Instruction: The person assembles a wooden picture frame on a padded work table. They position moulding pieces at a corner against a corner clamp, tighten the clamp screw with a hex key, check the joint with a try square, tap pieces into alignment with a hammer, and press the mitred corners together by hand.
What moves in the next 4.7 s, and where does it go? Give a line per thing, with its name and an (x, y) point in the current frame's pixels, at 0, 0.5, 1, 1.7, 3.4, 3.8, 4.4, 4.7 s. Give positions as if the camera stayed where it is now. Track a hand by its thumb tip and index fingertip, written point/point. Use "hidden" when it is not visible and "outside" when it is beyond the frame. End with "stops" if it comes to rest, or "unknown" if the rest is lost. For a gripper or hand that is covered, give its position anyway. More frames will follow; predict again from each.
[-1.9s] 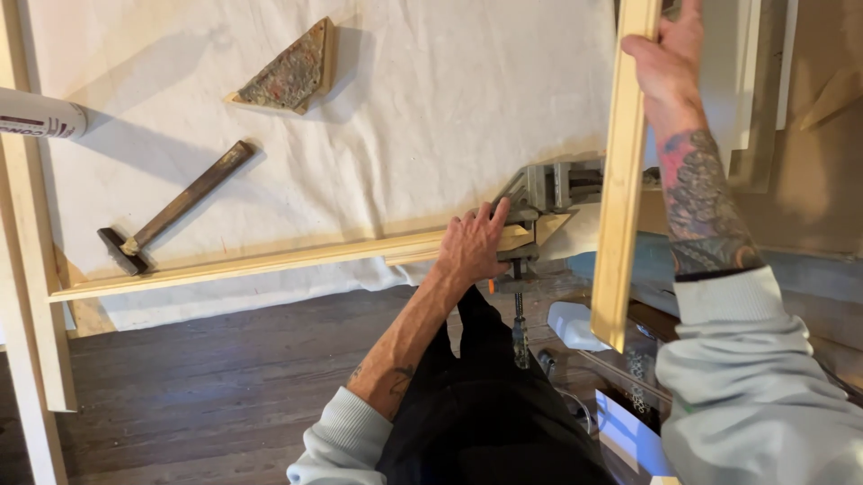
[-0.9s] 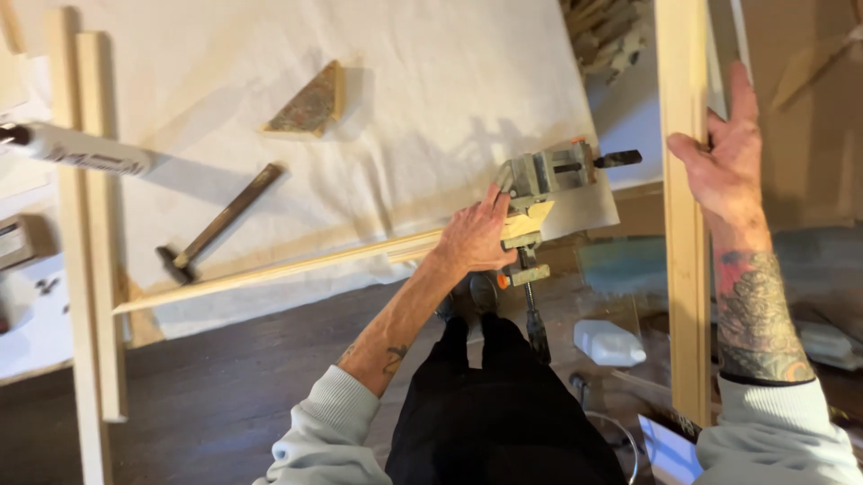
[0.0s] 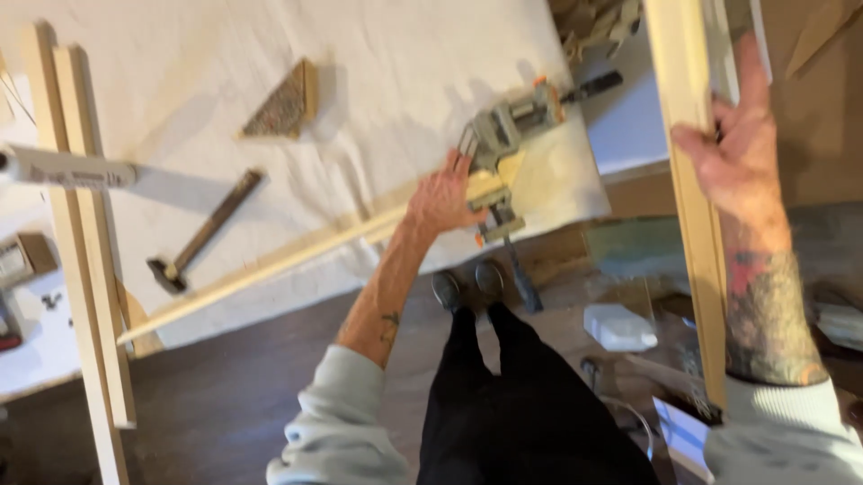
long mitred wooden moulding: (693, 182) (675, 175) (669, 173) (661, 168) hidden hidden hidden outside
long mitred wooden moulding: (310, 256) (320, 248) (306, 218) (327, 282) stops
short mitred wooden piece: (445, 209) (472, 194) (472, 194) (492, 196) (412, 288) (305, 484) outside outside
grey metal corner clamp: (496, 151) (506, 153) (506, 153) (513, 160) (432, 255) (312, 451) outside outside
left hand: (485, 213)/(464, 162) (472, 200)/(462, 165) (450, 141)/(446, 129) (520, 221)/(503, 183) (438, 306)/(431, 267) outside/(333, 461) outside outside
right hand: (685, 124)/(761, 40) (661, 139)/(732, 61) (651, 139)/(716, 66) (643, 139)/(707, 65) unknown

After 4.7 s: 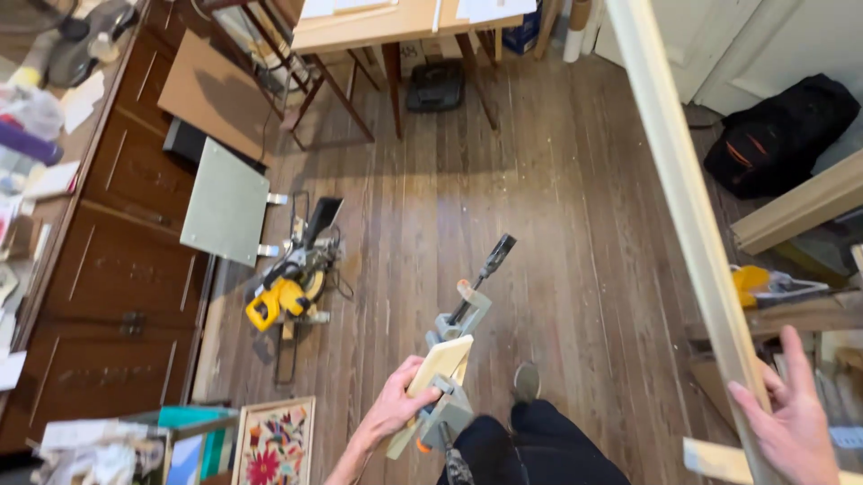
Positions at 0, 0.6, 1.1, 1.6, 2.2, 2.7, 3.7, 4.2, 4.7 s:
long mitred wooden moulding: (694, 216) (707, 39) outside outside outside outside outside outside hidden
short mitred wooden piece: (434, 380) (526, 223) outside outside outside outside outside outside outside
grey metal corner clamp: (449, 353) (547, 204) outside outside outside outside outside outside outside
left hand: (437, 396)/(439, 381) (521, 242)/(523, 230) (856, 222)/outside outside outside outside outside outside outside
right hand: (741, 394)/(798, 341) (810, 285)/outside outside outside outside outside unknown

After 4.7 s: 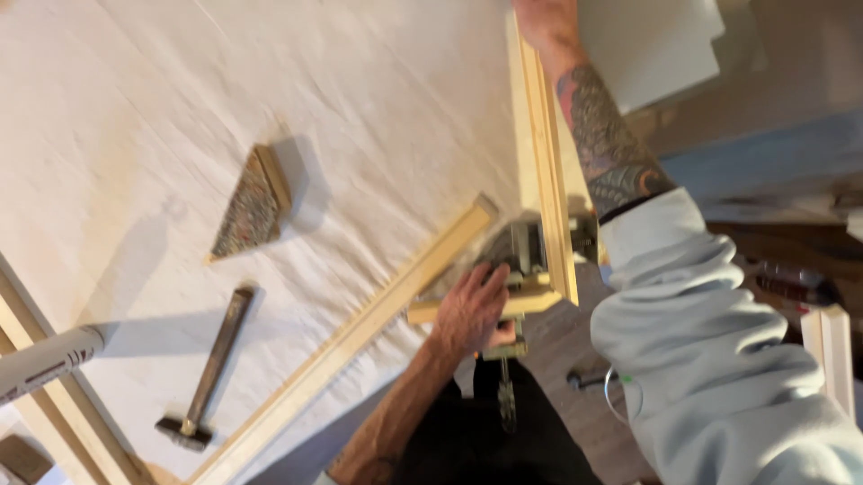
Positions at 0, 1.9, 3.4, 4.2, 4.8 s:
long mitred wooden moulding: hidden hidden (521, 159) (524, 165) (531, 183)
short mitred wooden piece: (488, 300) (483, 300) (474, 308) (459, 340) (453, 357)
left hand: (507, 327)/(496, 291) (510, 321)/(493, 292) (510, 318)/(489, 294) (470, 359)/(469, 333) (450, 383)/(447, 353)

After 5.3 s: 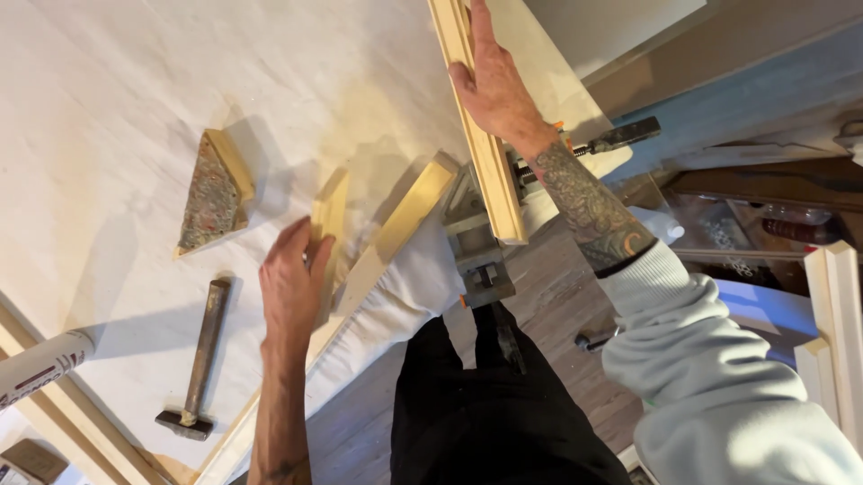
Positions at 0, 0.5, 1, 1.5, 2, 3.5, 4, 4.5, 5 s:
long mitred wooden moulding: (475, 115) (464, 102) (473, 84) (485, 76) (489, 82) (492, 92) (491, 90) outside (488, 49)
short mitred wooden piece: (326, 236) (328, 209) stops
grey metal corner clamp: (476, 222) (476, 222) (502, 182) (507, 178) (505, 182) (497, 181) (502, 179) (497, 172) (498, 185)
left hand: (333, 240)/(316, 221) (417, 207)/(378, 180) (520, 202)/(489, 179) (522, 198)/(496, 176) (525, 198)/(501, 178) (527, 202)/(501, 186) (526, 198)/(495, 184) (522, 192)/(489, 179) (541, 201)/(497, 182)
right hand: (455, 64)/outside (450, 68)/outside (573, 66)/(586, 29) (631, 119)/(628, 138) (646, 120)/(640, 143) (645, 129)/(635, 131) (651, 140)/(644, 122) (584, 80)/(580, 64) (502, 95)/(507, 53)

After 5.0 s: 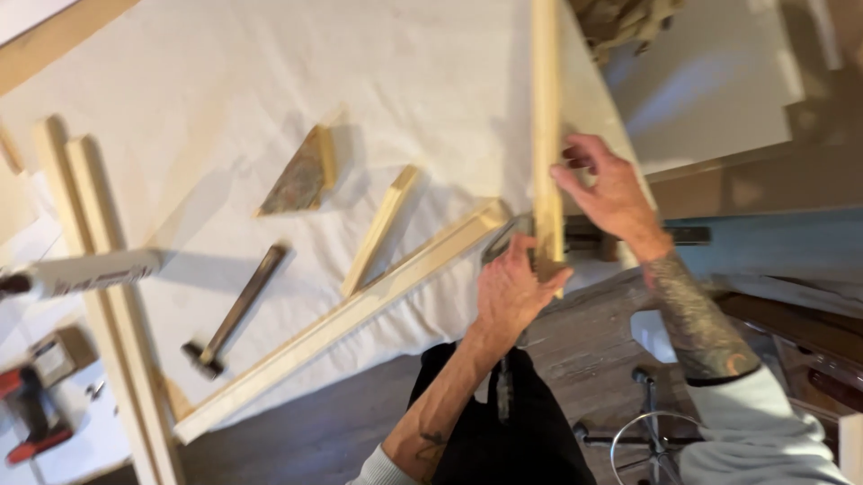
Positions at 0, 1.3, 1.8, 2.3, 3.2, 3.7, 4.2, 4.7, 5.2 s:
long mitred wooden moulding: (546, 135) (541, 171) (531, 192) stops
short mitred wooden piece: (379, 230) (379, 230) (370, 247) (371, 294) (288, 346) (314, 350) (429, 285) (458, 310) (389, 232)
left hand: (564, 273)/(528, 247) (542, 289)/(512, 269) (376, 258)/(375, 226) (362, 309)/(384, 279) (285, 363)/(280, 330) (310, 362)/(306, 332) (417, 298)/(429, 276) (443, 326)/(445, 307) (387, 254)/(378, 231)
right hand: (549, 174)/(563, 141) (533, 204)/(552, 171) (474, 242)/(478, 184) (442, 346)/(429, 271) (446, 368)/(448, 344) (414, 390)/(421, 355) (572, 383)/(579, 365) (595, 288)/(603, 272) (610, 220)/(612, 203)

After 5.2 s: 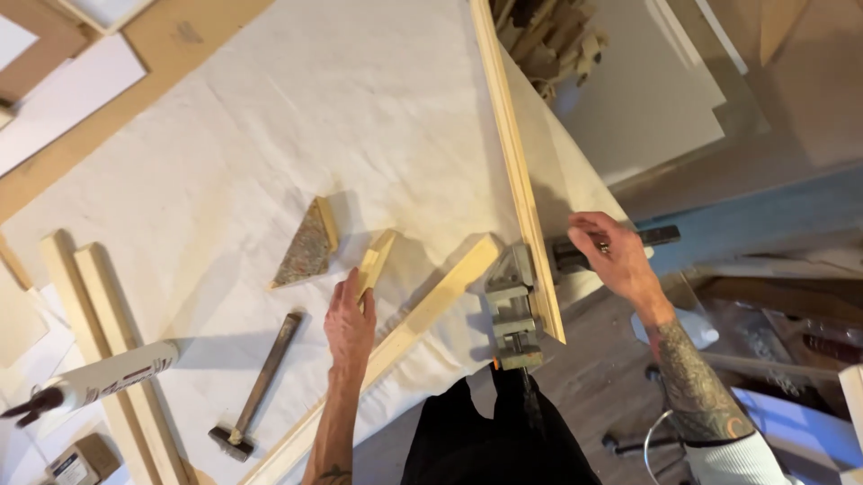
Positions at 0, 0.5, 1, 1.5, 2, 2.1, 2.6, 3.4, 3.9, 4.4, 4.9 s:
long mitred wooden moulding: (512, 155) (512, 155) (535, 236) (522, 163) (506, 142) (497, 149) (483, 170) (512, 223) (524, 236) (514, 232) (509, 231)
short mitred wooden piece: (369, 269) (346, 287) stops
grey metal corner clamp: (519, 283) (519, 283) (521, 302) (526, 292) (524, 287) (525, 288) (522, 285) (522, 287) (516, 288) (498, 300) (476, 295)
left hand: (370, 291)/(358, 270) (454, 356)/(427, 330) (538, 383)/(487, 354) (538, 380)/(494, 353) (546, 375)/(511, 348) (549, 375)/(514, 348) (551, 372)/(515, 348) (554, 377)/(520, 348) (538, 379)/(508, 348) (503, 382)/(480, 353) (451, 373)/(440, 342)
right hand: (575, 231)/(576, 214) (574, 249)/(577, 207) (540, 267)/(561, 249) (510, 179)/(544, 131) (510, 165)/(518, 126) (505, 170)/(510, 130) (495, 183)/(493, 144) (499, 201)/(501, 161) (507, 202)/(508, 156) (504, 217)/(513, 162) (509, 216)/(535, 170)

